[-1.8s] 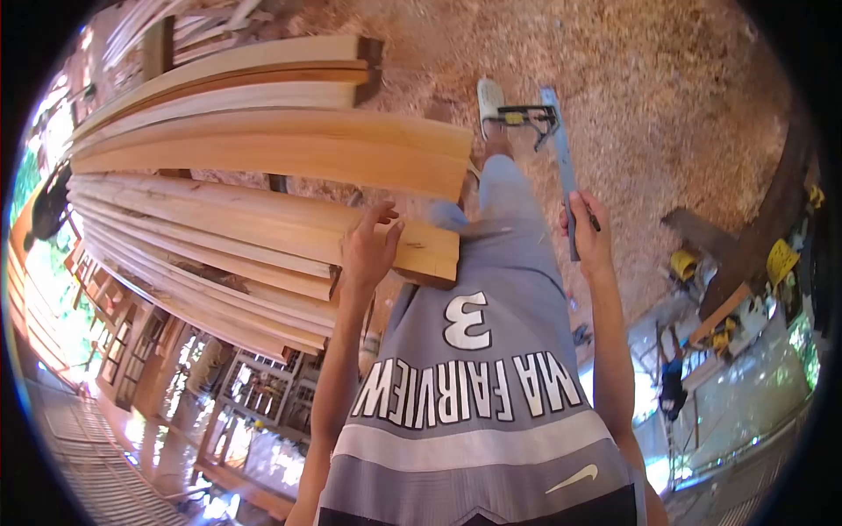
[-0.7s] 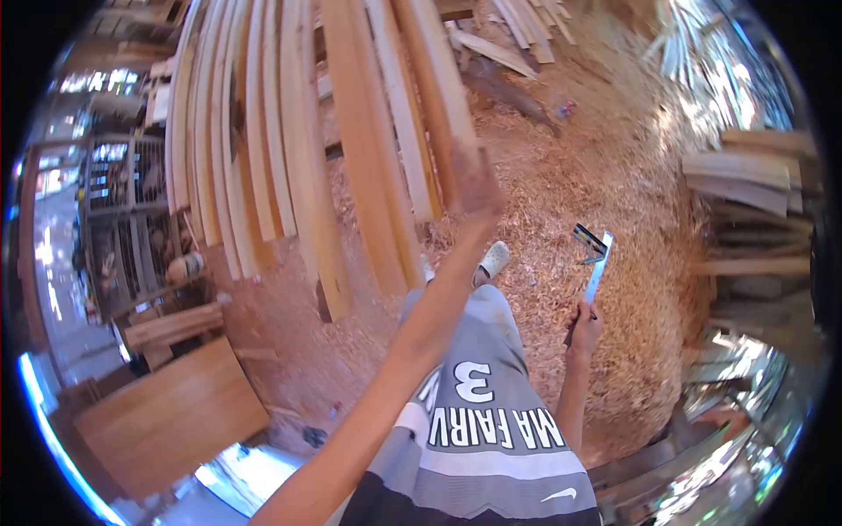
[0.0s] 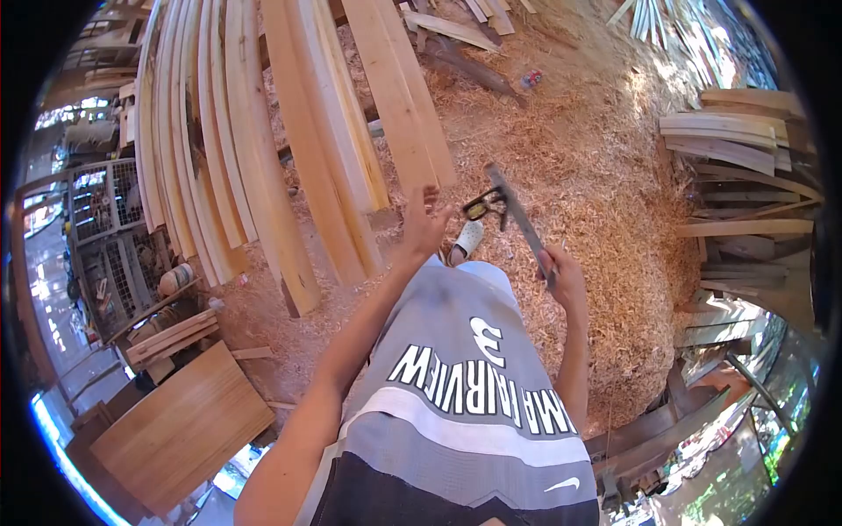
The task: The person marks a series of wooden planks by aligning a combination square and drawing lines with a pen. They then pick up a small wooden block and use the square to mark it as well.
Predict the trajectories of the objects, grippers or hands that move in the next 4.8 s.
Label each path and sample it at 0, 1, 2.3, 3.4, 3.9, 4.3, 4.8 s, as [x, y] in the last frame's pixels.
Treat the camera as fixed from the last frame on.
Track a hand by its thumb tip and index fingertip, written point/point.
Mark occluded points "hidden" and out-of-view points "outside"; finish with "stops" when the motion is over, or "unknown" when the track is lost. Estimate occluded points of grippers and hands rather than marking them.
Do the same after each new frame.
metal combination square: [510, 210] [453, 168] [450, 185] [478, 165] [446, 186] [481, 174] [480, 172]
black pen: [558, 240] [514, 155] hidden [386, 142] [390, 140] [393, 139] [398, 138]
left hand: [449, 209]/[434, 189] [440, 172]/[392, 177] [432, 179]/[461, 212] [429, 180]/[453, 221] [433, 185]/[442, 204] [429, 188]/[457, 228] [425, 184]/[453, 222]
right hand: [544, 250]/[546, 264] [495, 153]/[507, 154] [506, 153]/[494, 166] [395, 166]/[395, 177] [398, 158]/[402, 166] stops

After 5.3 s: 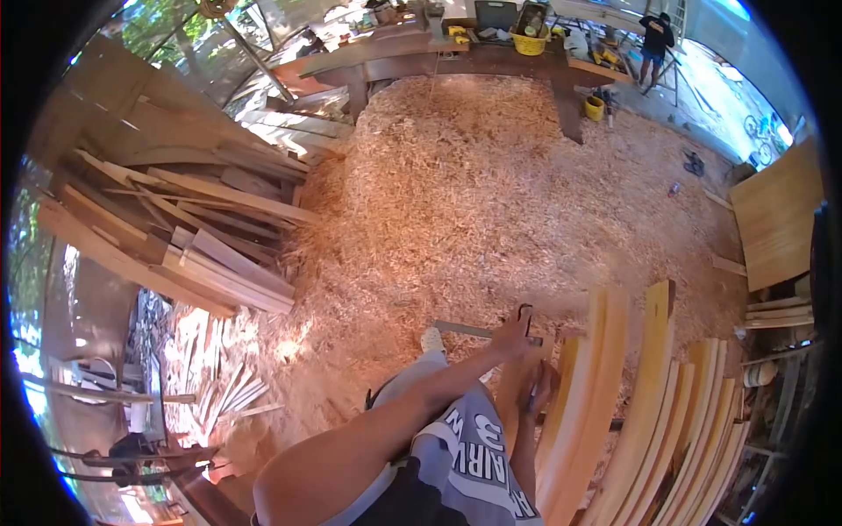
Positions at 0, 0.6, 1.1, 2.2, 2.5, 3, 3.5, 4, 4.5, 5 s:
black pen: [535, 385] hidden hidden [549, 371] stops
left hand: [533, 337]/[524, 304] [529, 340]/[525, 325] stops
right hand: [534, 370]/[543, 360] [536, 368]/[544, 362] [540, 366]/[549, 359] [545, 352]/[548, 347] stops

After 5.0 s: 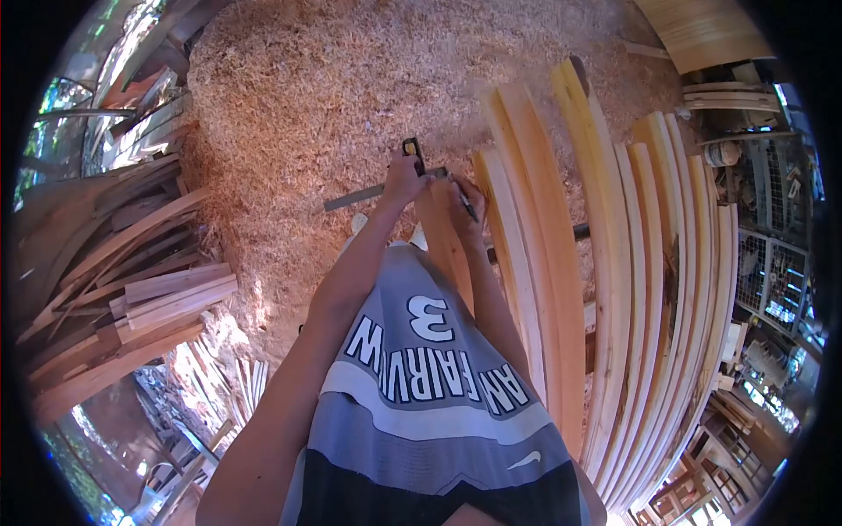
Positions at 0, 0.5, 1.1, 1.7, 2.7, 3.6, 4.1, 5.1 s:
metal combination square: [383, 189] [382, 192] [381, 189] [381, 189] [385, 201] [364, 157] [398, 171] [370, 179]
black pen: [466, 203] [469, 204] [466, 200] [468, 201] [470, 218] [515, 294] [464, 291] [495, 214]
long yellowish wooden plank: [514, 263] [514, 263] [514, 263] [514, 263] [514, 263] [514, 263] [514, 263] [536, 353]
left hand: [432, 180]/[417, 168] [432, 179]/[417, 169] [431, 179]/[416, 168] [431, 177]/[417, 168] [435, 190]/[420, 180] [398, 156]/[380, 149] [417, 169]/[412, 171] [381, 190]/[380, 189]
right hand: [454, 184]/[455, 176] [456, 185]/[459, 175] [453, 183]/[453, 173] [454, 182]/[453, 175] [456, 199]/[457, 190] [513, 250]/[515, 240] [472, 269]/[483, 253] [496, 205]/[516, 208]

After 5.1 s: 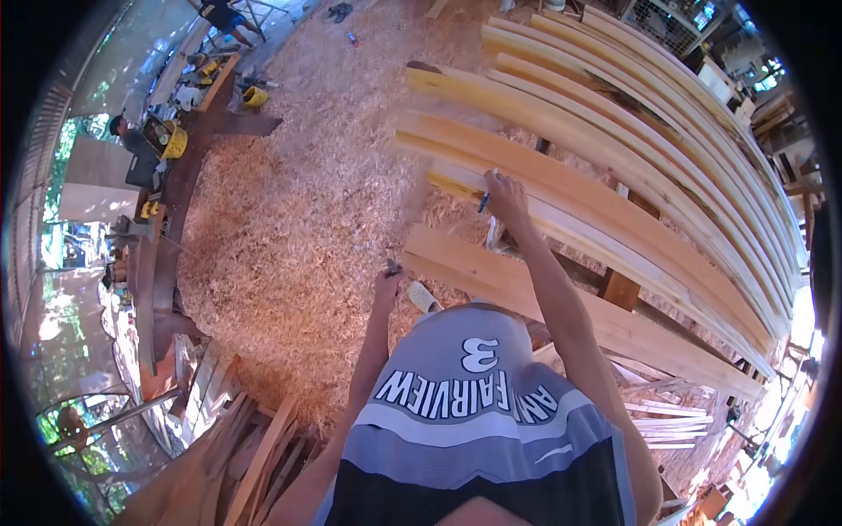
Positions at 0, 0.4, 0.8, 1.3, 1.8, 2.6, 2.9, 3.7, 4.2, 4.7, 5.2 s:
metal combination square: [392, 268] [361, 288] [368, 249] [385, 223] [401, 190] [484, 187] [448, 185] [445, 189] [447, 169] [449, 169] [452, 158]
black pen: [484, 201] [494, 211] [515, 227] [534, 238] [510, 249] [509, 184] [461, 166] [459, 168] [467, 193] [469, 248] [438, 292]
long yellowish wooden plank: [612, 250] [613, 264] [614, 266] [621, 280] [589, 270] stops
left hand: [406, 267]/[405, 269] [374, 288]/[373, 285] [386, 251]/[379, 252] [408, 234]/[394, 231] [420, 193]/[419, 196] [481, 238]/[474, 218] [468, 229]/[440, 226] [474, 222]/[452, 213] [452, 216]/[455, 211] [455, 209]/[462, 207] [441, 206]/[455, 186]
right hand: [478, 195]/[491, 183] [486, 197]/[495, 192] [508, 206]/[512, 199] [533, 209]/[535, 202] [490, 228]/[494, 217] [485, 171]/[498, 168] [443, 175]/[450, 167] [439, 175]/[447, 168] [454, 174]/[453, 163] [473, 226]/[486, 213] [459, 283]/[468, 284]

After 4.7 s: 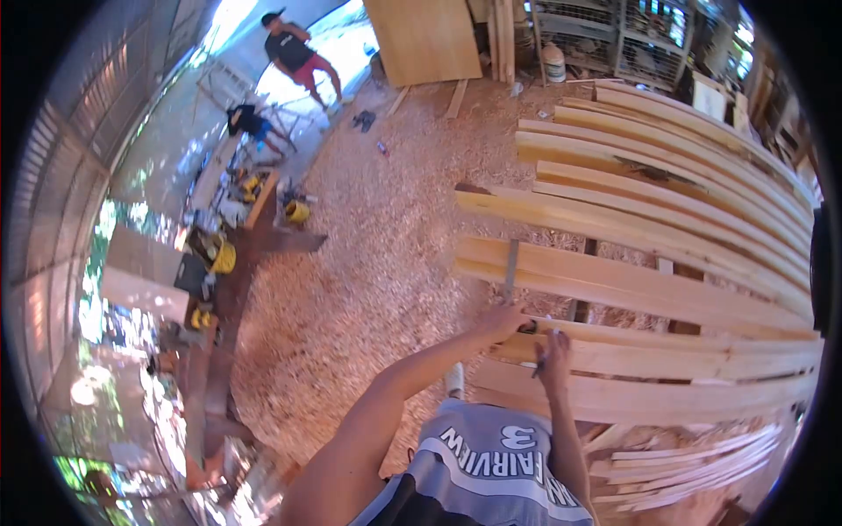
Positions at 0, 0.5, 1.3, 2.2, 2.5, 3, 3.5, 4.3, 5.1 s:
metal combination square: [509, 292] [511, 282] [504, 286] [527, 298] [518, 295] stops
black pen: [538, 366] [514, 409] [460, 387] [489, 373] [479, 369] [482, 368] [483, 365] [481, 364] [476, 362]
left hand: [520, 330]/[525, 326] [507, 330]/[517, 308] [511, 329]/[534, 318] [534, 343]/[554, 341] [521, 339]/[541, 338] stops
right hand: [540, 344]/[550, 331] [532, 399]/[540, 397] [486, 373]/[493, 371] [506, 361]/[511, 361] [496, 359]/[501, 361] stops

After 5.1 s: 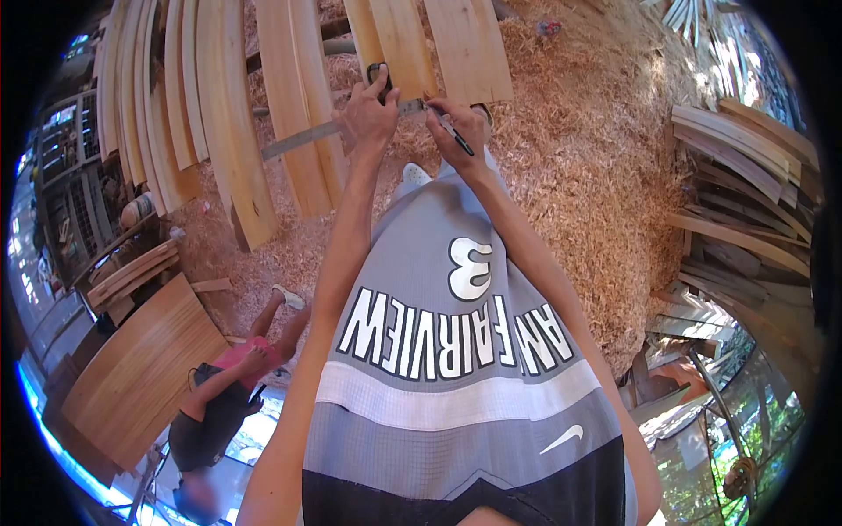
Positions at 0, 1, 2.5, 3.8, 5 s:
metal combination square: [335, 128] [330, 109] [337, 119] [335, 134] [338, 130]
black pen: [453, 133] [471, 132] [454, 118] [480, 140] [455, 124]
left hand: [398, 91]/[385, 70] [387, 71]/[373, 50] [395, 83]/[383, 60] [395, 98]/[379, 75] [395, 93]/[379, 72]
right hand: [429, 113]/[431, 103] [446, 111]/[450, 100] [430, 101]/[431, 92] [454, 130]/[453, 121] [433, 114]/[431, 103]

